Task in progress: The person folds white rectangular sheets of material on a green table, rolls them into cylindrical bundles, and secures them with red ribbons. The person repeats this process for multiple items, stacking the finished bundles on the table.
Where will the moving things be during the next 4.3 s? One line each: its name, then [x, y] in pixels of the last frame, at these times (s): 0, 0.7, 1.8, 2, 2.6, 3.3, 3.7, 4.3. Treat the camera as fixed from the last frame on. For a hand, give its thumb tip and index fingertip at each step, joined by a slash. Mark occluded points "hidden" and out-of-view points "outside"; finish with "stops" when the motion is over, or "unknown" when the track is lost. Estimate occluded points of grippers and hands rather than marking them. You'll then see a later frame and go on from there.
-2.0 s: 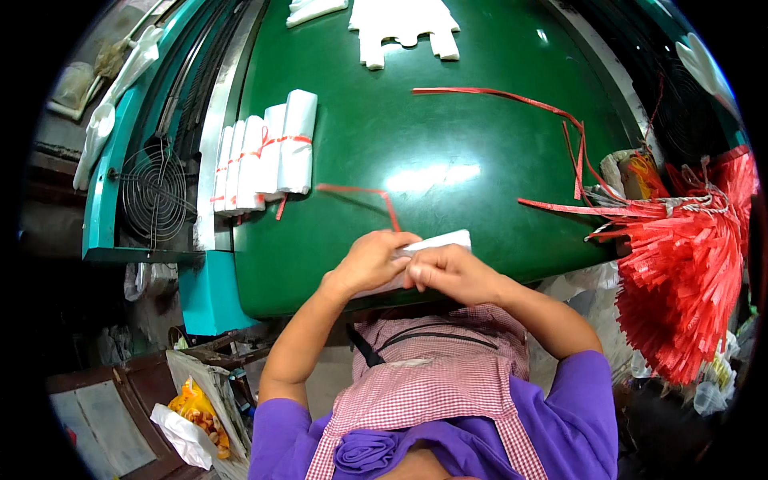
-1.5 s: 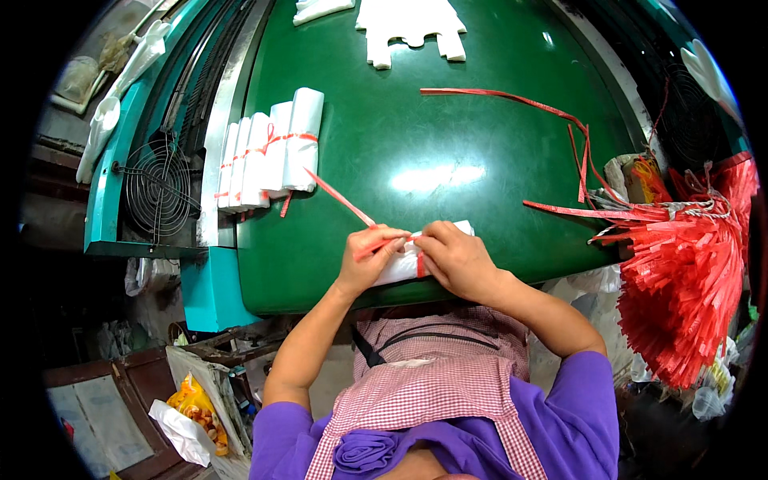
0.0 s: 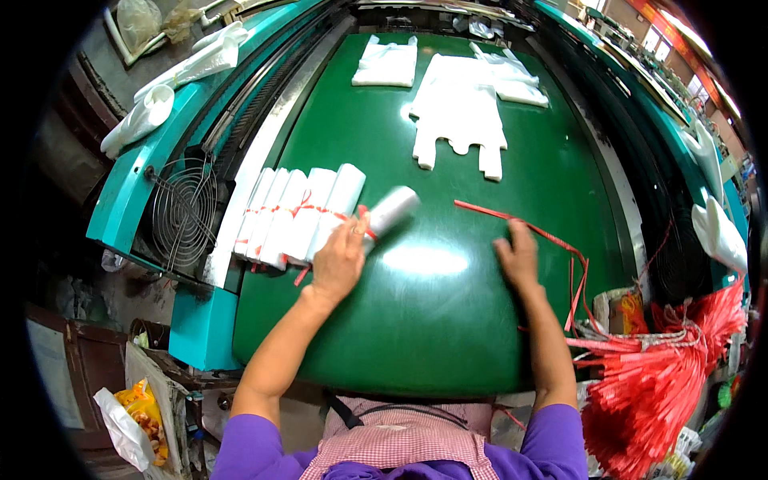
white plastic bag bundle: [372, 228] [356, 213] stops
white plastic bag bundle: [461, 122] [460, 134] [426, 321] [427, 324] [429, 311] [422, 311] [434, 306] [444, 356]
red ribbon: [367, 230] [354, 216] [358, 210] stops
long red ribbon: [546, 236] [581, 245] stops
left hand: [364, 256]/[371, 228] [348, 250]/[353, 229] [384, 376]/[387, 372] [378, 385]/[397, 376] [414, 338]/[408, 335] [408, 339]/[413, 323] [391, 331]/[401, 323] [390, 336]/[408, 333]
right hand: [501, 241]/[513, 222] [451, 175]/[459, 172] [482, 388]/[463, 379] [483, 394]/[466, 385] [436, 351]/[436, 340] [423, 356]/[428, 322] [433, 368]/[425, 350] [439, 359]/[433, 350]

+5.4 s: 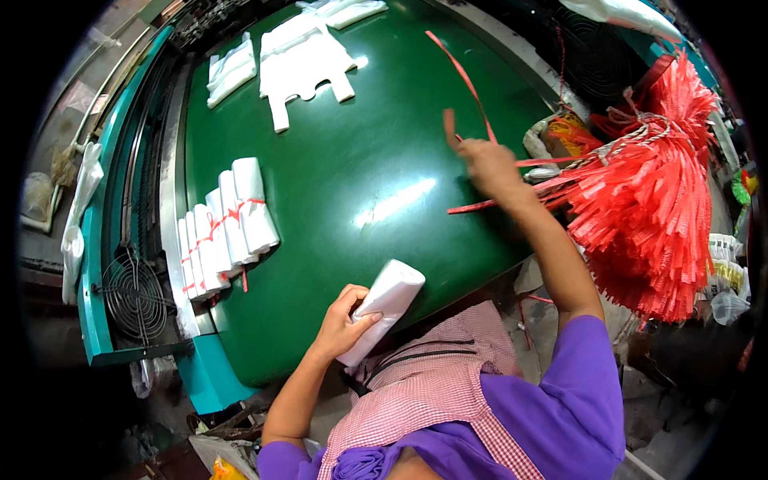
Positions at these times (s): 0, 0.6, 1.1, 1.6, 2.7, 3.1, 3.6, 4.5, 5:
white plastic bag bundle: [379, 312] [291, 288] [361, 322] [369, 289] [363, 288] [345, 304] [243, 196] [258, 199] [258, 199]
white plastic bag bundle: [304, 70] [304, 70] [304, 70] [304, 70] [304, 70] [304, 70] [304, 70] [356, 211] [356, 225]
red ribbon: [510, 164] [396, 276] [345, 263] [323, 265] [344, 300] [319, 289] [252, 191] [262, 196] [262, 196]
left hand: [377, 315]/[373, 297] [294, 285]/[303, 258] [350, 298]/[354, 289] [342, 279]/[346, 271] [357, 294]/[349, 295] [298, 265]/[287, 261] [231, 231]/[206, 241] [361, 307]/[349, 268] [350, 327]/[351, 311]
right hand: [463, 161]/[459, 159] [400, 285]/[401, 282] [356, 302]/[362, 309] [368, 298]/[369, 289] [358, 287]/[355, 283] [372, 298]/[345, 282] [264, 225]/[258, 195] [365, 251]/[349, 228] [448, 306]/[412, 264]

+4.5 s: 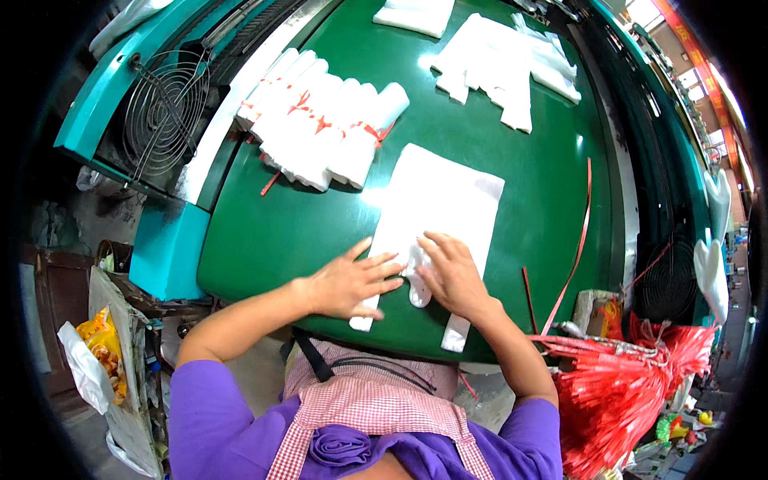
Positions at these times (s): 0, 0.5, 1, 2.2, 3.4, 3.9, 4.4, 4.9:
white plastic bag bundle: [437, 228] [432, 242] [434, 228] [422, 264] [417, 316] [407, 334] [347, 321] [395, 304]
red ribbon: [530, 302] [530, 302] [530, 302] [530, 302] [530, 302] [523, 315] [401, 271] [442, 296]
left hand: [375, 309]/[395, 269] [352, 317]/[367, 308] [413, 278]/[423, 264] [382, 290]/[397, 285] [373, 327]/[386, 309] [397, 333]/[404, 313] [334, 311]/[355, 297] [394, 302]/[413, 286]
right hand: [420, 268]/[424, 238] [439, 359]/[447, 310] [436, 285]/[434, 274] [461, 286]/[449, 267] [413, 344]/[426, 328] [512, 308]/[524, 300] [367, 363]/[370, 345] [423, 300]/[402, 304]

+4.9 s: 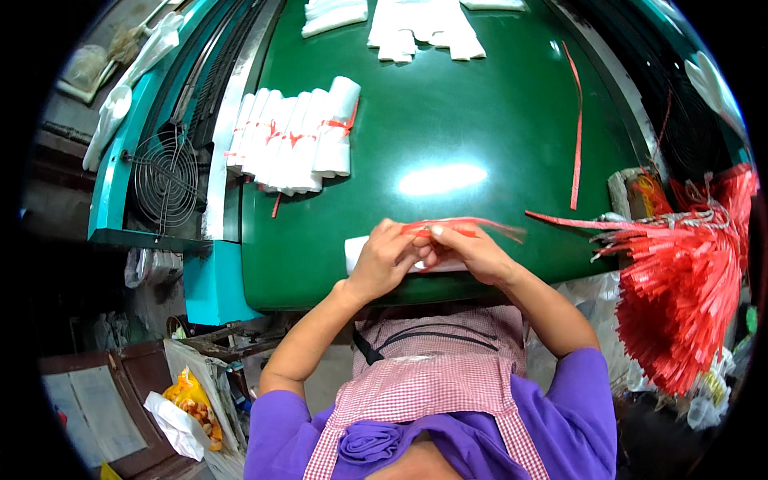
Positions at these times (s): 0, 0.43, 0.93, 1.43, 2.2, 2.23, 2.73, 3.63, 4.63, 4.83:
white plastic bag bundle: [337, 126] [337, 126] [337, 126] [337, 126] [337, 126] [337, 126] [345, 127] [349, 94] stops
white plastic bag bundle: [408, 253] [408, 251] [404, 249] [401, 248] [387, 246] [387, 237] [278, 152] [285, 146] stops
white plastic bag bundle: [422, 22] [422, 22] [422, 22] [422, 22] [422, 22] [422, 22] [422, 22] [432, 29] [442, 170] [444, 171]
red ribbon: [343, 125] [343, 125] [343, 125] [343, 125] [343, 125] [343, 125] [355, 105] [360, 78] stops
red ribbon: [446, 228] [391, 220] [392, 215] [386, 216] [351, 220] [362, 212] [281, 136] stops
left hand: [414, 255]/[424, 233] [409, 252]/[416, 239] [413, 243]/[411, 237] [414, 238]/[410, 236] [313, 169]/[313, 164] [297, 161]/[299, 155] [289, 165]/[280, 151] [361, 147]/[360, 124] [406, 214]/[389, 170] [410, 212]/[405, 170]
right hand: [429, 238]/[416, 251] [423, 262]/[423, 251] [426, 267]/[424, 260] [417, 270]/[423, 270] [411, 256]/[381, 224] [412, 252]/[381, 219] [352, 129]/[364, 99] [425, 53]/[430, 44] [414, 208]/[409, 172] [413, 205]/[409, 171]

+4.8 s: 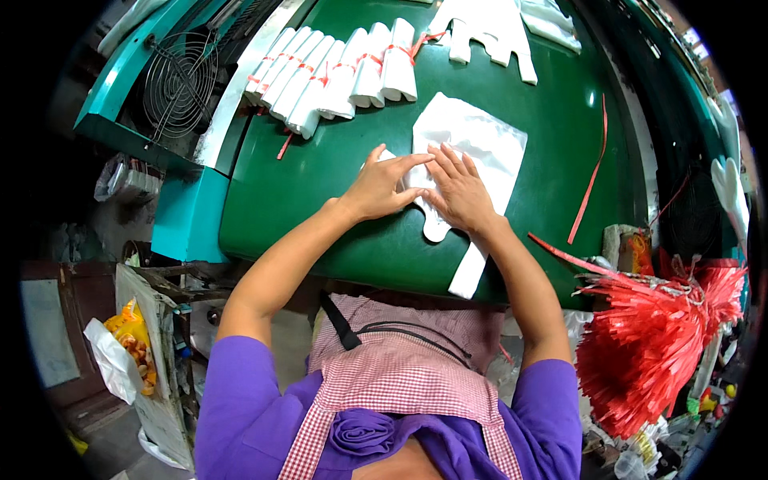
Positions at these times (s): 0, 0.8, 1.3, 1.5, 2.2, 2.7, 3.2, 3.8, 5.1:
white plastic bag bundle: [466, 168] [460, 170] [461, 173] [461, 172] [463, 177] [454, 169] [458, 166] [443, 230] [450, 223]
left hand: [420, 195]/[429, 153] [421, 197]/[433, 174] [368, 242]/[389, 224] [369, 232]/[389, 227] [416, 259]/[440, 244] [443, 193]/[441, 183] [434, 202]/[436, 194] [411, 243]/[423, 236] [418, 230]/[425, 213]
right hand: [423, 190]/[429, 156] [421, 196]/[424, 162] [460, 309]/[467, 250] [481, 297]/[473, 264] [449, 236]/[450, 224] [442, 234]/[452, 194] [465, 250]/[457, 229] [481, 251]/[462, 238] [458, 238]/[468, 232]

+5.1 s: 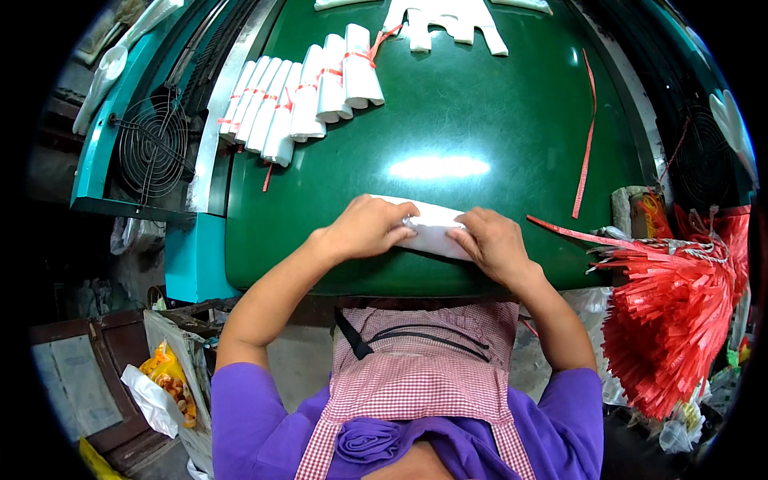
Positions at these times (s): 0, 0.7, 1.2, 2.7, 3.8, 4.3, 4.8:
white plastic bag bundle: [427, 228] [429, 224] [423, 252] [417, 237] [416, 239] [417, 236] [413, 228]
long red ribbon: [592, 130] [592, 130] [590, 131] [443, 191] [412, 207] [409, 201] [440, 253]
left hand: [409, 235]/[413, 216] [440, 234]/[445, 204] [436, 248]/[429, 227] [430, 239]/[448, 209] [429, 225]/[428, 224] [425, 228]/[420, 222] [431, 260]/[432, 254]
right hand: [450, 236]/[461, 227] [472, 206]/[473, 195] [580, 181]/[590, 175] [467, 223]/[449, 232] [423, 265]/[430, 262] [451, 213]/[433, 202] [431, 231]/[422, 228]

